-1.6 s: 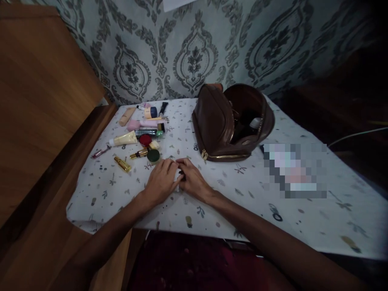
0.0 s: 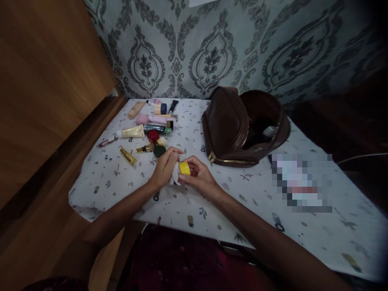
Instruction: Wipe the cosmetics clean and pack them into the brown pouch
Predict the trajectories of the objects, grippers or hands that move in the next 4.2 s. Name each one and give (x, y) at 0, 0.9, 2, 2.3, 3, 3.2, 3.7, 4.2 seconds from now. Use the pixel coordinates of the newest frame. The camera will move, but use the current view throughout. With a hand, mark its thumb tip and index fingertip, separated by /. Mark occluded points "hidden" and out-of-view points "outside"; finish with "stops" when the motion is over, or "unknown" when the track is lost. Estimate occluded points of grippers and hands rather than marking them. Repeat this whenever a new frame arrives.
small jar with yellow lid: (183, 168) (188, 164) (188, 163) (189, 161) (193, 160) (216, 150) (290, 122) (275, 124)
white wipe: (175, 175) hidden (178, 172) (176, 172) (180, 181) (196, 167) hidden hidden
right hand: (178, 175)/(183, 166) (182, 172)/(190, 158) (182, 173)/(187, 158) (184, 172)/(188, 155) (194, 167)/(193, 150) (221, 156)/(228, 139) (299, 119)/(297, 109) (272, 127)/(271, 116)

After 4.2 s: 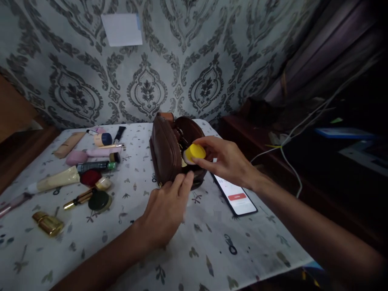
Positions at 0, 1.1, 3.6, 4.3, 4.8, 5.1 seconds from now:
small jar with yellow lid: (195, 154) hidden hidden hidden hidden (190, 164)
left hand: (172, 199)/(191, 175) (167, 201)/(191, 187) (162, 201)/(189, 185) (169, 200)/(191, 187) (174, 195)/(187, 190) (175, 196)/(189, 189)
right hand: (192, 159)/(191, 146) (186, 175)/(183, 169) (189, 172)/(185, 174) (186, 201)/(187, 188) (181, 200)/(189, 190) (204, 175)/(204, 179)

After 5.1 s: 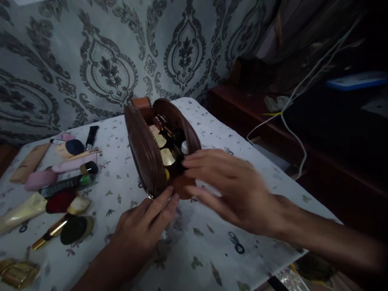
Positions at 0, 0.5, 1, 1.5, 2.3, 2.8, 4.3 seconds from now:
white wipe: hidden hidden (160, 245) (114, 250) hidden hidden hidden
left hand: (159, 215)/(177, 198) (159, 218)/(177, 199) (152, 232)/(164, 204) (113, 248)/(118, 230) (37, 243)/(51, 214) (43, 234)/(60, 209) (76, 212)/(73, 203)
right hand: (187, 191)/(189, 191) (189, 200)/(181, 186) (180, 219)/(167, 215) (112, 266)/(109, 273) (95, 255)/(91, 257) (100, 253)/(90, 259) (104, 252)/(92, 259)

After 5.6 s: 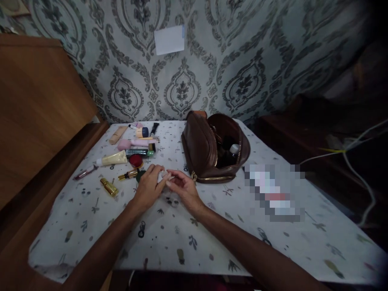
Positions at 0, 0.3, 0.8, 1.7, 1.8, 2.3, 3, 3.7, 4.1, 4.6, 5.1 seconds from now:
white wipe: (162, 176) (160, 179) (155, 174) hidden hidden hidden (150, 179) (158, 190) (158, 192) (158, 195) (159, 197)
small cream-colored jar: (170, 178) (167, 181) (165, 178) (153, 168) stops
black and gold cosmetic bottle: hidden hidden hidden (131, 172) (130, 172) (162, 176) (158, 189) (165, 187) (167, 187) (164, 189) (162, 191)
left hand: (167, 173)/(166, 175) (166, 172)/(163, 179) (156, 168)/(156, 171) (128, 177)/(129, 173) (128, 176)/(128, 173) (164, 181)/(162, 179) (156, 171)/(154, 177) (161, 177)/(157, 188) (163, 180)/(164, 188) (168, 187)/(173, 182) (160, 176)/(167, 175)
right hand: (166, 182)/(166, 171) (162, 188)/(164, 175) (159, 181)/(164, 180) (159, 169)/(157, 164) (159, 173)/(156, 168) (160, 188)/(155, 187) (158, 195)/(159, 193) (165, 187)/(165, 182) (163, 192)/(164, 181) (161, 192)/(160, 193) (160, 195)/(155, 189)

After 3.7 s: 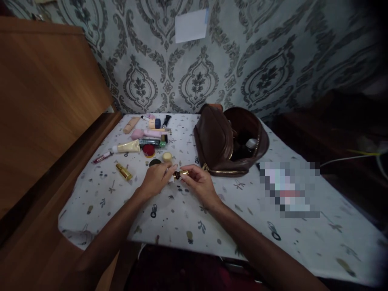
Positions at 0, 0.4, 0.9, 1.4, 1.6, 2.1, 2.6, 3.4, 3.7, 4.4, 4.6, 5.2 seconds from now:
left hand: (175, 165)/(171, 176) (178, 168)/(178, 176) (184, 173)/(188, 170) (176, 164)/(182, 164) (176, 166)/(179, 164) (177, 172)/(176, 162) (179, 172)/(182, 172) (178, 178)/(178, 173) (179, 177)/(182, 167) (182, 179)/(182, 171) (183, 179)/(184, 170) (174, 167)/(178, 171)
right hand: (180, 175)/(179, 170) (177, 179)/(178, 170) (176, 178)/(175, 180) (175, 181)/(170, 176) (177, 179)/(172, 174) (183, 170)/(179, 166) (184, 171)/(182, 167) (185, 168)/(187, 168) (183, 170)/(185, 169) (188, 166)/(188, 171) (192, 163)/(192, 172) (194, 165)/(194, 173)

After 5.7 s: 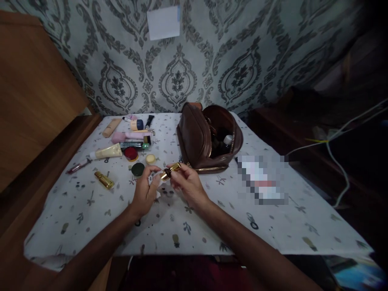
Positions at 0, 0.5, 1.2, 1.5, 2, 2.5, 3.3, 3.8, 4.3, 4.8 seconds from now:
left hand: (159, 174)/(160, 173) (160, 175)/(159, 165) (153, 167)/(151, 178) (159, 172)/(160, 170) (157, 169)/(155, 176) (160, 172)/(159, 168) (159, 171)/(160, 170) (159, 170)/(155, 176) (160, 173)/(157, 177) (161, 174)/(158, 174)
right hand: (170, 170)/(169, 171) (161, 182)/(164, 181) (162, 181)/(165, 176) stops

